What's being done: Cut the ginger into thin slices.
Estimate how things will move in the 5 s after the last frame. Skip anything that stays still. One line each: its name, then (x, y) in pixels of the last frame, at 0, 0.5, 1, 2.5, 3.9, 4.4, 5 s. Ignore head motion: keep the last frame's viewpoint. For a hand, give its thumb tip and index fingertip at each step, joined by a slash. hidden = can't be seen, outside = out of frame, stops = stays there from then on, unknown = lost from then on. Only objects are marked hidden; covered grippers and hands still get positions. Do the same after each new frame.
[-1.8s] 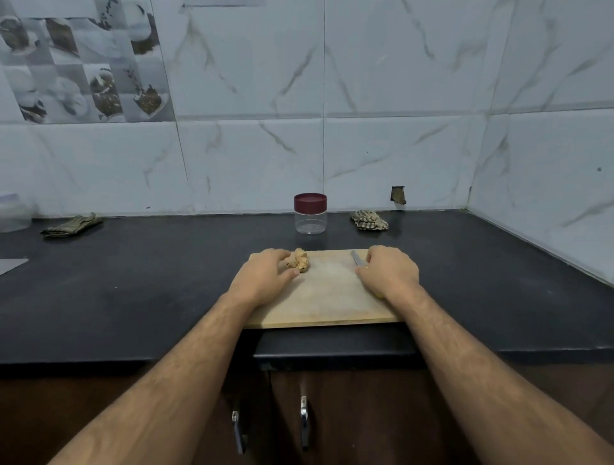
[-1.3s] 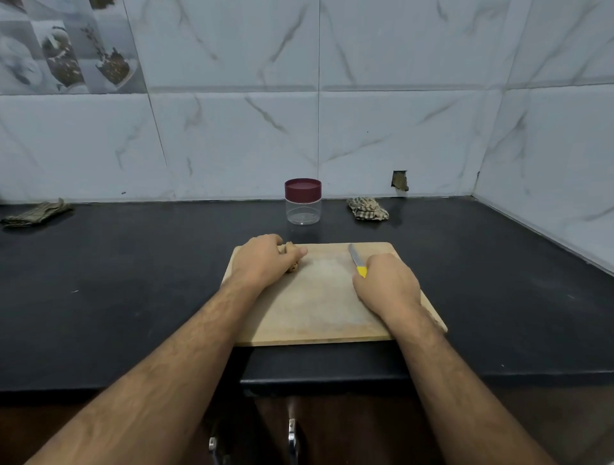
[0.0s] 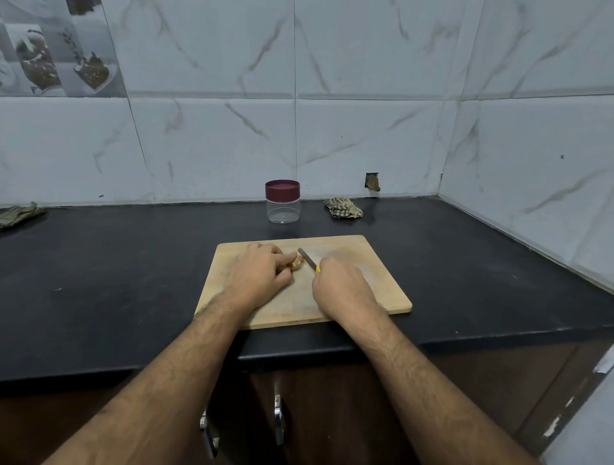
yellow-handled knife: (316, 268) (314, 268) (313, 273) (313, 273) (306, 268) (313, 279) (327, 282)
left hand: (288, 266)/(297, 252) (288, 266)/(298, 252) (291, 265)/(297, 252) (290, 260)/(297, 256) (293, 262)/(300, 256) (293, 262)/(298, 257) (291, 267)/(292, 268)
right hand: (325, 271)/(321, 275) (325, 272)/(319, 279) (328, 280)/(320, 286) (323, 281)/(321, 288) (320, 272)/(315, 277) (328, 289)/(323, 294) (349, 293)/(340, 293)

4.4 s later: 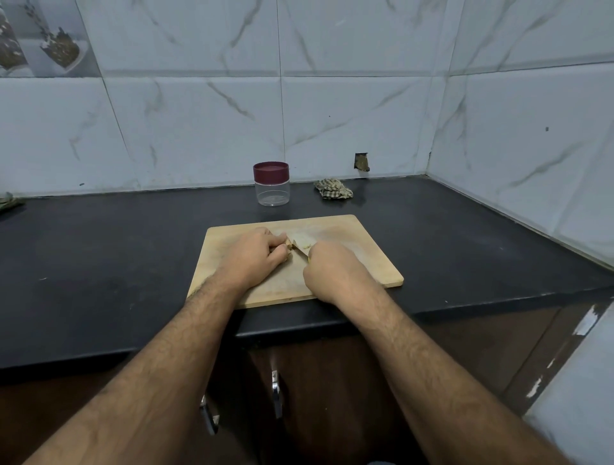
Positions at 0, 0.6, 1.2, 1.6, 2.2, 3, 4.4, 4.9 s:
yellow-handled knife: (305, 256) (319, 260) (316, 259) (312, 262) (310, 259) (305, 260) (302, 262) (297, 257)
left hand: (285, 242)/(290, 238) (283, 246)/(283, 248) (275, 252)/(286, 247) (285, 258)/(273, 233) (289, 254)/(283, 243) (290, 257)/(281, 241) (290, 256)/(279, 245) (288, 257)/(277, 248)
right hand: (321, 266)/(315, 270) (342, 269)/(332, 270) (330, 267)/(320, 265) (323, 267)/(316, 266) (321, 265)/(315, 265) (316, 266)/(309, 266) (311, 268)/(307, 263) (308, 265)/(299, 266)

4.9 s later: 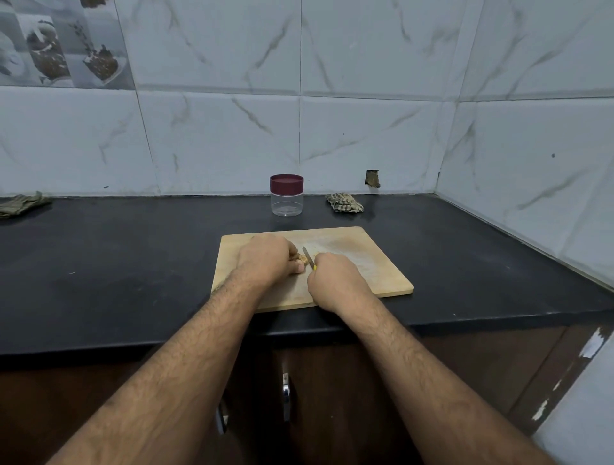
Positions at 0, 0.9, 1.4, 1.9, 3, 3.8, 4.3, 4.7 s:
yellow-handled knife: (313, 265) (319, 276) (325, 272) (332, 275) (322, 269) (316, 267) (324, 274) (318, 270)
left hand: (303, 264)/(291, 256) (304, 265)/(294, 252) (305, 265)/(296, 254) (304, 267)/(292, 251) (300, 262)/(302, 248) (299, 263)/(301, 247) (303, 262)/(295, 249) (303, 259)/(295, 253)
right hand: (323, 273)/(314, 274) (330, 284)/(322, 280) (336, 278)/(330, 277) (342, 282)/(336, 281) (333, 276)/(326, 275) (325, 277)/(318, 278) (334, 283)/(327, 283) (328, 281)/(320, 280)

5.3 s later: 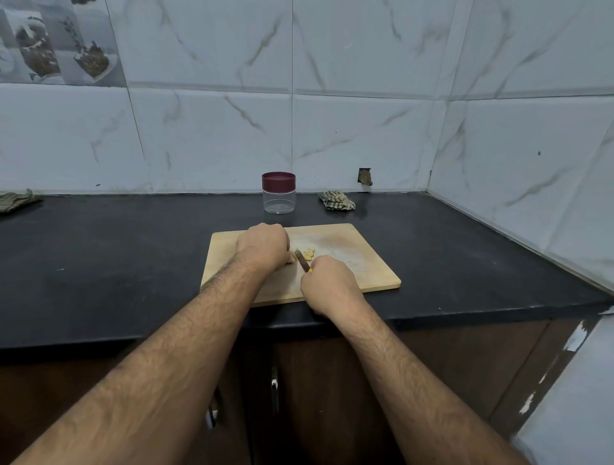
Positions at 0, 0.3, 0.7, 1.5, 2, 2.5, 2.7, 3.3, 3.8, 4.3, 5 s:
ginger root: (292, 257) (292, 257) (290, 256) (283, 264) (285, 264) (285, 264) (285, 265) (285, 264) (275, 260) (276, 259) (276, 254)
yellow-handled knife: (307, 268) (306, 265) (300, 261) (310, 266) (305, 264) (305, 267) (303, 268) (306, 274) (319, 267) (307, 264) (323, 263)
small ginger slices: (309, 254) (309, 254) (309, 254) (309, 254) (309, 254) (309, 254) (309, 254) (309, 254) (309, 254) (310, 254) (324, 251)
left hand: (288, 253)/(284, 251) (290, 253)/(285, 249) (289, 252)/(284, 249) (284, 251)/(273, 249) (285, 254)/(274, 253) (282, 252)/(273, 251) (282, 253)/(273, 251) (282, 253)/(274, 251) (280, 249)/(275, 249) (272, 237)/(268, 239) (282, 237)/(272, 248)
right hand: (315, 276)/(308, 276) (313, 274)/(307, 272) (310, 275)/(301, 275) (317, 275)/(311, 275) (313, 274)/(309, 277) (312, 275)/(306, 277) (311, 277)/(305, 276) (316, 283)/(308, 284) (328, 276)/(321, 278) (320, 269)/(315, 268) (334, 267)/(328, 268)

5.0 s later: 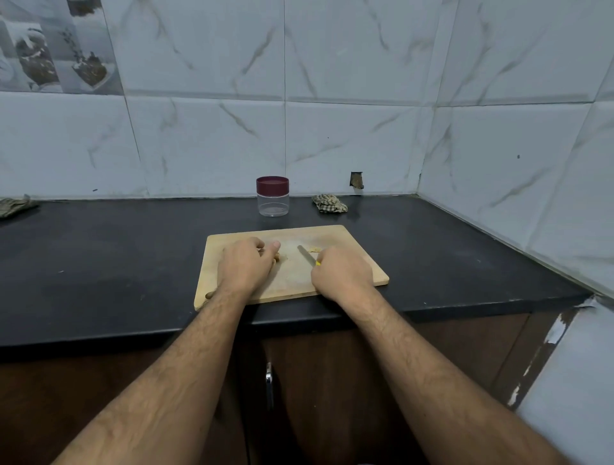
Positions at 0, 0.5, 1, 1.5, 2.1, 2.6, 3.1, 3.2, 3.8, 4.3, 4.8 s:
ginger root: (270, 254) (267, 253) (266, 253) (266, 253) (269, 259) (276, 259) stops
yellow-handled knife: (315, 262) (344, 257) (348, 258) (338, 262) (307, 248) (306, 249) (308, 249) (308, 249) (309, 251) (304, 252) (297, 260)
small ginger slices: (315, 250) (342, 246) stops
left hand: (275, 238)/(266, 249) (285, 244)/(264, 244) (284, 242)/(263, 245) (284, 242)/(264, 247) (242, 247)/(251, 238) (280, 246)/(263, 264) (276, 262)/(269, 252) (279, 261)/(271, 252) (279, 253)/(268, 255) (275, 259)/(266, 251) (276, 258)/(271, 255)
right hand: (325, 266)/(319, 267) (355, 265)/(350, 263) (361, 263)/(356, 263) (354, 266)/(348, 267) (312, 251)/(309, 257) (310, 255)/(313, 262) (309, 255)/(314, 261) (309, 256)/(313, 262) (309, 258)/(311, 263) (301, 255)/(302, 260) (304, 262)/(300, 264)

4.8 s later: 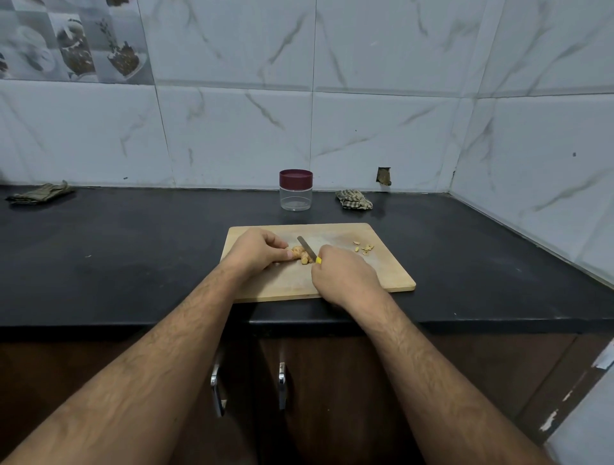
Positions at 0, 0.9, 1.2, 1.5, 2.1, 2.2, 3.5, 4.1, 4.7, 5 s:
left hand: (295, 255)/(290, 251) (286, 250)/(288, 249) (286, 246)/(291, 247) (288, 246)/(291, 243) (283, 246)/(289, 249) (283, 246)/(287, 249) (288, 250)/(290, 256) (289, 256)/(289, 252) (284, 245)/(293, 243) (293, 255)/(284, 237)
right hand: (324, 261)/(320, 263) (317, 264)/(311, 262) (316, 263)/(310, 261) (315, 263)/(310, 259) (311, 262)/(311, 258) (312, 261)/(311, 259) (317, 264)/(314, 261) (327, 271)/(322, 271) (326, 271)/(316, 269) (331, 263)/(324, 265)

